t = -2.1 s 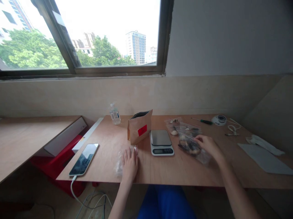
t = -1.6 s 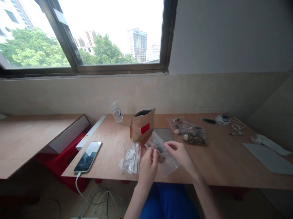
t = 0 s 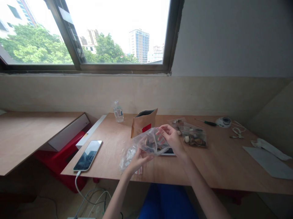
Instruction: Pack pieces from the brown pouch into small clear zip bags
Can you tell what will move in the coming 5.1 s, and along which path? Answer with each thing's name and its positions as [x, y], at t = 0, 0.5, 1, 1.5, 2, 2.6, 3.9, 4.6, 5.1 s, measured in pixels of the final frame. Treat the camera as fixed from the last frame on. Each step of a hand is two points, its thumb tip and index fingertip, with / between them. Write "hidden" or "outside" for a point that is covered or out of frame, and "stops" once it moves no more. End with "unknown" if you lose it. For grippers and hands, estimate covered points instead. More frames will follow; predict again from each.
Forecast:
clear zip bag of dark pieces: [151, 142] [142, 144] [139, 146] [142, 144] [142, 143] [143, 142] [144, 142] [140, 144] [139, 141]
dark dried piece: hidden [146, 143] [146, 143] [147, 139] [147, 135] [144, 112] hidden hidden hidden
left hand: [152, 155]/[148, 139] [146, 149]/[146, 141] [145, 149]/[145, 144] [146, 148]/[148, 148] [146, 147]/[147, 144] [146, 147]/[146, 144] [145, 148]/[145, 146] [143, 148]/[143, 145] [145, 150]/[144, 147]
right hand: [160, 128]/[160, 129] [147, 141]/[145, 140] [143, 149]/[142, 145] [145, 141]/[145, 137] [149, 135]/[149, 132] [144, 111]/[144, 109] [152, 118]/[146, 118] [148, 147]/[143, 144] [147, 142]/[145, 142]

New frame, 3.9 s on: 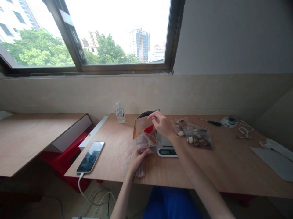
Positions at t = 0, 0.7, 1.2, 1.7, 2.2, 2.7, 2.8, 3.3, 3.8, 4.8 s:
clear zip bag of dark pieces: [146, 144] [142, 146] [141, 143] [143, 143] [145, 142] [144, 142] [144, 141] [141, 145] [142, 146] [144, 144]
dark dried piece: hidden [152, 144] [153, 141] [150, 140] [148, 108] hidden hidden hidden hidden hidden
brown dried slice: hidden hidden hidden hidden hidden hidden hidden [152, 145] [153, 145] [150, 107]
right hand: [154, 119]/[148, 120] [151, 149]/[145, 146] [150, 144]/[147, 143] [151, 139]/[149, 140] [149, 109]/[148, 108] [149, 116]/[145, 114] [154, 120]/[149, 120] [147, 151]/[144, 148] [150, 151]/[147, 146] [148, 110]/[149, 104]

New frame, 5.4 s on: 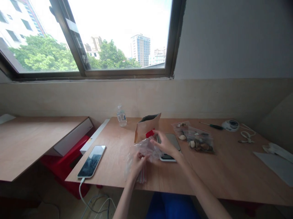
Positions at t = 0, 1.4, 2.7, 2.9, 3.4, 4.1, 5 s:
clear zip bag of dark pieces: [148, 149] [149, 165] [136, 167] stops
clear zip bag of mixed pieces: [201, 144] [201, 144] [191, 137] [165, 149] [161, 159] [154, 153] [161, 143]
left hand: [149, 155]/[148, 154] [142, 146]/[143, 152] [157, 154]/[156, 149] [166, 151]/[168, 152] [156, 148]/[157, 154] [159, 150]/[159, 157] [154, 155]/[153, 165]
right hand: [153, 138]/[152, 132] [157, 143]/[153, 149] [189, 135]/[189, 136] [167, 143]/[165, 141] [157, 150]/[154, 148] [162, 148]/[161, 142] [170, 132]/[169, 135]

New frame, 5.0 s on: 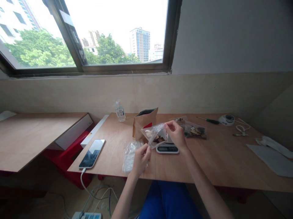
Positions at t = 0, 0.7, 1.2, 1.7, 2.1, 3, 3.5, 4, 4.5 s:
clear zip bag of mixed pieces: [156, 135] [142, 139] [141, 145] [143, 141] [143, 140] [140, 145] [141, 143] [143, 146] [143, 145]
pale round slice: hidden [135, 139] [139, 139] [148, 125] [139, 113] hidden hidden hidden hidden
dark dried piece: hidden hidden hidden hidden hidden hidden [147, 136] [147, 131] [147, 109]
left hand: [149, 146]/[148, 155] [144, 147]/[142, 144] [144, 148]/[143, 143] [143, 145]/[143, 143] [144, 146]/[144, 145] [144, 148]/[143, 144] [146, 148]/[145, 144] [144, 146]/[146, 144] [144, 146]/[145, 145]
right hand: [164, 125]/[164, 127] [148, 135]/[145, 133] [143, 143]/[138, 136] [148, 129]/[147, 124] [142, 115]/[138, 111] [145, 148]/[138, 145] [141, 141]/[139, 140] [146, 135]/[145, 133] [145, 109]/[144, 107]

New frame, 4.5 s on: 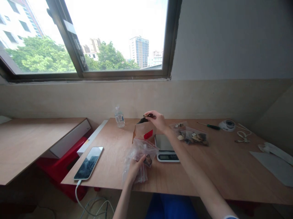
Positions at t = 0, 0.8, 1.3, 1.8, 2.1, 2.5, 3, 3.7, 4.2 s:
clear zip bag of mixed pieces: [144, 154] [144, 154] [144, 154] [144, 153] [144, 153] [143, 154] [145, 150] [149, 147] [148, 148]
left hand: [145, 155]/[147, 153] [145, 155]/[147, 153] [145, 155]/[146, 152] [145, 155]/[147, 153] [145, 155]/[146, 153] [143, 154]/[145, 157] [146, 158]/[140, 146] [144, 155]/[143, 156] [143, 154]/[143, 157]
right hand: [146, 116]/[145, 114] [148, 121]/[142, 118] [151, 118]/[148, 115] [151, 118]/[150, 116] [152, 119]/[151, 122] [149, 145]/[145, 148] unknown

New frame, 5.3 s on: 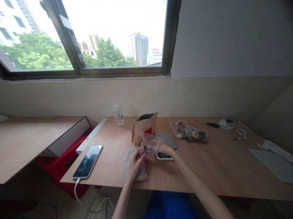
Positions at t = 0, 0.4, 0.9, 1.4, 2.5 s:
clear zip bag of mixed pieces: [150, 145] [149, 145] [149, 144] [147, 147] [136, 147]
thin tan dried slice: hidden hidden [149, 146] [147, 149] [151, 129]
left hand: [145, 155]/[144, 148] [144, 154]/[144, 149] [145, 154]/[145, 150] [144, 154]/[143, 155] [143, 153]/[142, 150]
right hand: [146, 146]/[146, 147] [146, 148]/[145, 147] [146, 142]/[145, 141] [147, 145]/[145, 145] [154, 129]/[152, 129]

